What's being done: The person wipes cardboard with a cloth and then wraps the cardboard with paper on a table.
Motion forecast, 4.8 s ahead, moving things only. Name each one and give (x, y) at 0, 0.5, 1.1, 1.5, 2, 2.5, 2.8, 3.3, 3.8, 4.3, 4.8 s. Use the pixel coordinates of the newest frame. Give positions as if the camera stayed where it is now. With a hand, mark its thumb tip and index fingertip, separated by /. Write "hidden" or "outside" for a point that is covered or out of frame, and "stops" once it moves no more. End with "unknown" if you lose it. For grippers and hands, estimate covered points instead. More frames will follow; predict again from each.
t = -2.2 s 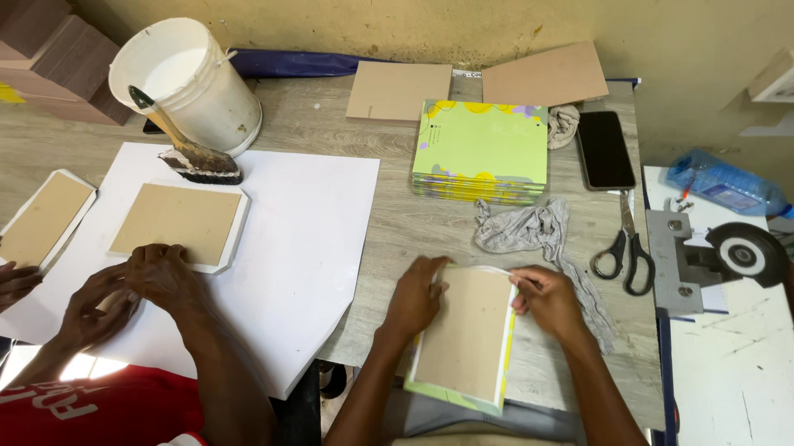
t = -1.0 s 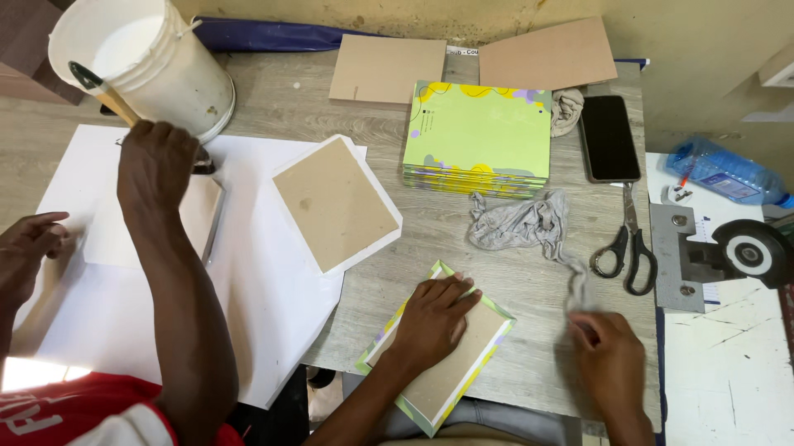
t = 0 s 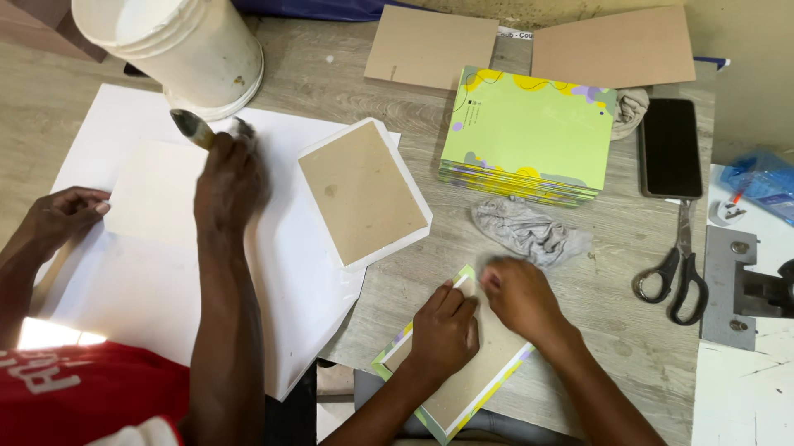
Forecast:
cardboard wrapped in green patterned paper: (455, 354) (455, 356) (459, 352) (464, 361) (468, 309) (564, 162) (515, 132) stops
cardboard wrapped in green patterned paper: (363, 193) (363, 193) (363, 193) (363, 193) (363, 193) (363, 193) (363, 193) (370, 175) (450, 311) (477, 335) (468, 302)
long grey cloth: (531, 230) (518, 226) (571, 265) (580, 302) stops
left hand: (459, 316)/(476, 307) (457, 315)/(473, 303) (360, 357)/(374, 343) (384, 373)/(406, 385) (368, 344)/(385, 373) (281, 286)/(314, 273) (280, 270)/(296, 258) (367, 216)/(362, 202) (387, 345)/(405, 329) (432, 289)/(440, 278) (429, 249)/(436, 236)
right hand: (504, 288)/(491, 298) (471, 264)/(462, 270) (620, 340)/(612, 329) (562, 351)/(541, 354) (456, 401)/(456, 407) (499, 274)/(494, 286) (465, 253)/(452, 255) (483, 298)/(466, 300) (504, 324)/(488, 293) (513, 313)/(503, 301) (513, 290)/(522, 264)

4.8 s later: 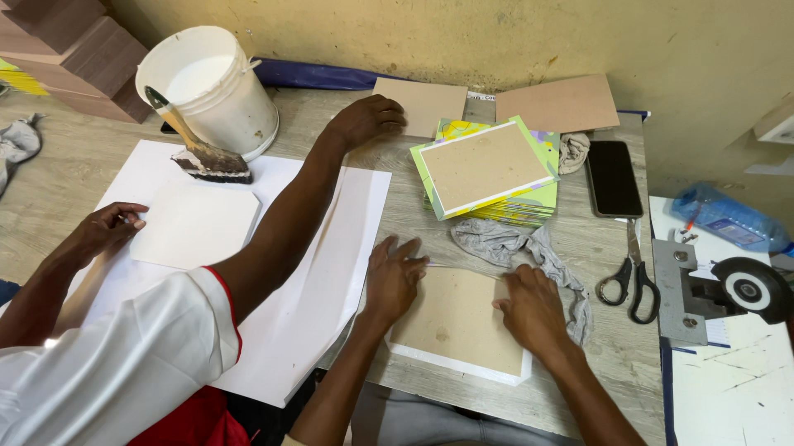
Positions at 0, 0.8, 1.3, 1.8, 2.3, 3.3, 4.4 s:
cardboard wrapped in green patterned paper: (459, 322) (457, 344) stops
long grey cloth: (521, 248) (506, 229) (499, 226) (503, 238) (503, 238) (495, 244) (531, 253)
left hand: (421, 272)/(427, 261) (473, 317)/(484, 307) (468, 314)/(467, 286) (472, 318)/(469, 297) (463, 315)/(457, 296) (453, 313)/(441, 304) (440, 307)/(439, 301)
right hand: (497, 305)/(504, 283) (487, 296)/(474, 286) (475, 300)/(476, 300) (478, 299)/(472, 304) (472, 299)/(468, 308) (461, 299)/(466, 304) (535, 285)/(542, 269)

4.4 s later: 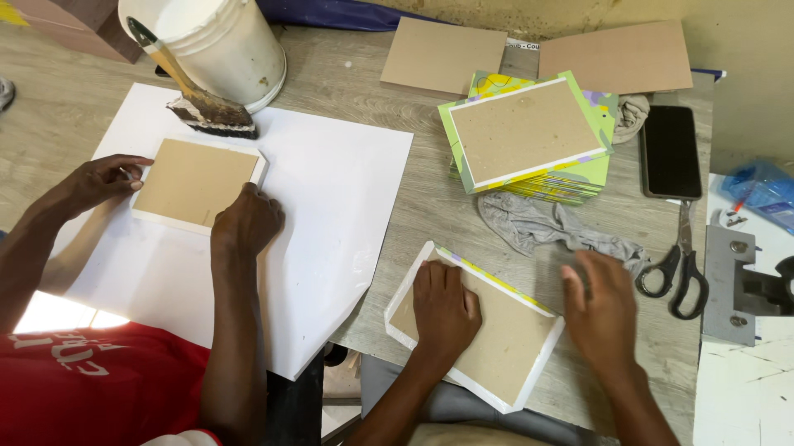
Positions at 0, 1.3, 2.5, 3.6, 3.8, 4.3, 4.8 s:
cardboard wrapped in green patterned paper: (474, 327) (488, 338) (479, 319) (480, 322) stops
long grey cloth: (552, 229) (552, 229) (552, 229) (539, 223) (538, 225) (533, 223) (521, 221)
left hand: (459, 289)/(458, 283) (445, 338)/(449, 321) (432, 261)/(441, 249) (486, 314)/(504, 276) (492, 308)/(510, 279) (492, 309)/(499, 271) (490, 303)/(480, 275)
right hand: (568, 273)/(577, 253) (553, 301)/(567, 250) (531, 306)/(531, 282) (565, 297)/(554, 306) (526, 283)/(517, 290) (526, 290)/(519, 289) (490, 275)/(480, 277)

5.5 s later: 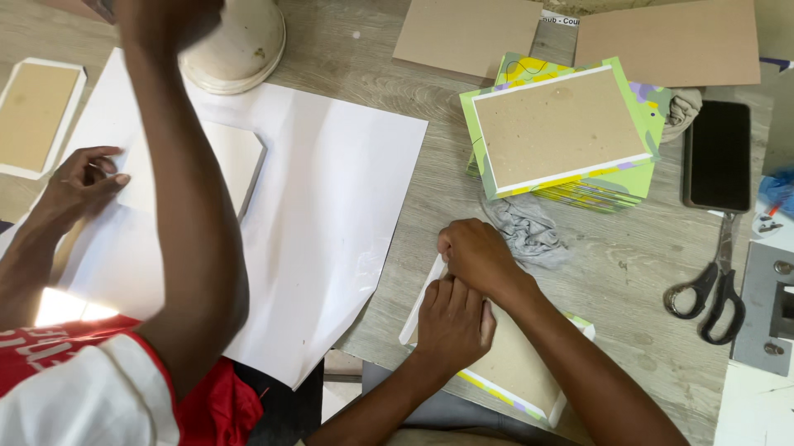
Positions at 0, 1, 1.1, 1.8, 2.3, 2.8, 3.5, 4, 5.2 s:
cardboard wrapped in green patterned paper: (496, 339) (504, 355) (510, 368) (561, 428) (582, 439) outside (508, 391) outside (481, 393)
long grey cloth: (528, 230) (589, 246) stops
left hand: (483, 302)/(478, 301) (449, 302)/(432, 264) (449, 300)/(431, 263) (499, 341)/(500, 361) (523, 350)/(515, 370) (527, 374)/(536, 386) (469, 352)/(469, 351) (539, 413)/(515, 391) (452, 298)/(447, 325)
right hand: (464, 256)/(449, 265) (458, 270)/(451, 266) (458, 277)/(485, 287) (499, 348)/(501, 346) (521, 354)/(522, 366) (538, 380)/(554, 393) (601, 378)/(591, 326) (546, 410)/(541, 416) (531, 381)/(539, 292)

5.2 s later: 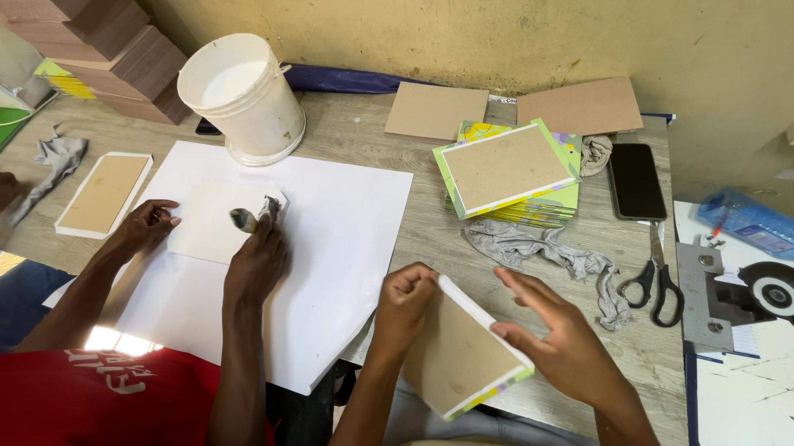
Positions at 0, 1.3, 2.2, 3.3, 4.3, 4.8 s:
cardboard wrapped in green patterned paper: (462, 347) (475, 336) (458, 342) stops
long grey cloth: (548, 253) (548, 253) (526, 253) (456, 233) (499, 253) (550, 257)
left hand: (434, 278)/(431, 296) (456, 275)/(450, 258) (471, 305)/(489, 287) (463, 305)/(463, 294) (455, 302)/(460, 296) (465, 289)/(448, 267)
right hand: (496, 327)/(497, 267) (522, 293)/(513, 277) (550, 292)/(547, 282) (469, 276)/(470, 273) (514, 298)/(511, 302) (588, 282)/(570, 284)

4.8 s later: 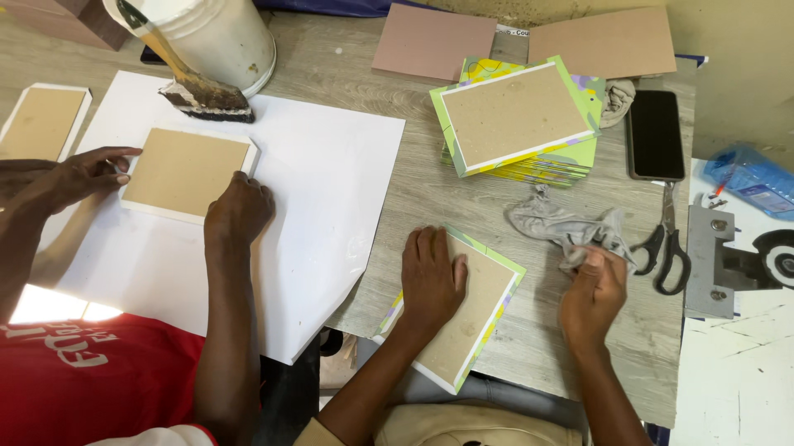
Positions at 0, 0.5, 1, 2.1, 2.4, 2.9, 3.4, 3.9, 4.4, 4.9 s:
cardboard wrapped in green patterned paper: (449, 310) (451, 310) (499, 315) (478, 381) (480, 386) (489, 389) (481, 398) (496, 374) (508, 349) (531, 381)
long grey cloth: (571, 232) (592, 246) stops
left hand: (463, 256)/(444, 231) (462, 255)/(441, 231) (453, 225)/(435, 266) (523, 358)/(517, 346) (534, 356)/(520, 339) (548, 345)/(534, 346) (526, 340)/(511, 359) (477, 303)/(470, 322) (452, 269)/(439, 301) (550, 344)/(553, 329)
right hand: (600, 253)/(578, 252) (538, 269)/(545, 256) (594, 248)/(574, 269) (543, 351)/(530, 341) (548, 339)/(538, 337) (563, 341)/(558, 349) (543, 347)/(540, 351) (577, 341)/(555, 311) (581, 345)/(578, 377) (560, 347)/(554, 346)

